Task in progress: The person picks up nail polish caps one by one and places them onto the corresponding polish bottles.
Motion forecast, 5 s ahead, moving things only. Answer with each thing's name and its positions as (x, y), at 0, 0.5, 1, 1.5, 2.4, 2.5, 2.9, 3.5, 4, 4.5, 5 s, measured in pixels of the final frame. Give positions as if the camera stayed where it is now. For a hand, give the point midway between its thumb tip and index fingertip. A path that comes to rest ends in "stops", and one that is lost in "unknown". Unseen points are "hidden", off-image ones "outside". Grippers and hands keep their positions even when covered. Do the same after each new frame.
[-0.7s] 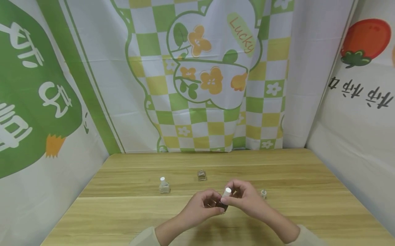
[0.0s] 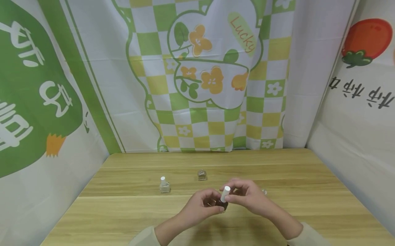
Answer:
dark red nail polish bottle: (222, 204) (222, 203) (222, 204) (222, 203) (223, 203) (223, 203) (223, 200) (226, 195) (229, 188) (230, 180) (231, 173)
white brush cap: (225, 193) (225, 192) (226, 193) (226, 192) (226, 191) (226, 191) (226, 188) (229, 183) (232, 177) (233, 170) (233, 164)
left hand: (218, 202) (219, 202) (218, 202) (218, 201) (219, 201) (219, 201) (219, 199) (222, 193) (225, 186) (226, 179) (227, 173)
right hand: (218, 193) (218, 193) (218, 194) (217, 193) (218, 193) (218, 192) (218, 190) (221, 184) (224, 178) (224, 170) (225, 164)

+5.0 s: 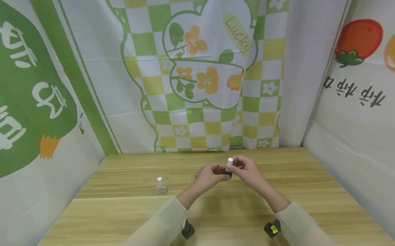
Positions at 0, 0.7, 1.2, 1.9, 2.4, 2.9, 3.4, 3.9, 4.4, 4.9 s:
left hand: (223, 173) (223, 168) (224, 168) (222, 171) (222, 172) (222, 172) (221, 173) (222, 172) (221, 168) (218, 162)

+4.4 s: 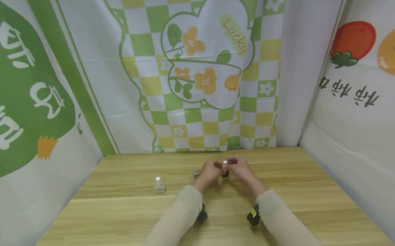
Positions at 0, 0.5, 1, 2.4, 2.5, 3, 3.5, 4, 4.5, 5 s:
left hand: (219, 167) (216, 162) (207, 157) (190, 166) (190, 167) (191, 170) (192, 171) stops
right hand: (219, 161) (221, 156) (225, 155) (251, 173) (252, 176) (252, 186) (250, 190) stops

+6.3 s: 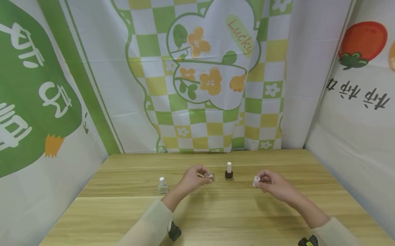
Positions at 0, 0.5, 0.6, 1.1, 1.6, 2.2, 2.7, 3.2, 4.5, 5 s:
glitter nail polish bottle: (210, 176) (213, 183) (213, 185) (216, 192) (217, 196) (216, 199) (215, 200) (216, 200) (218, 204) (219, 204)
white brush cap: (257, 181) (251, 180) (249, 179) (244, 181) (239, 185) (233, 189) (231, 190) (230, 191) (225, 192) (222, 194)
left hand: (205, 176) (208, 183) (209, 185) (211, 191) (213, 195) (212, 198) (212, 199) (212, 199) (214, 203) (215, 203)
right hand: (248, 180) (242, 179) (241, 179) (235, 182) (229, 186) (224, 190) (222, 191) (220, 191) (216, 193) (213, 194)

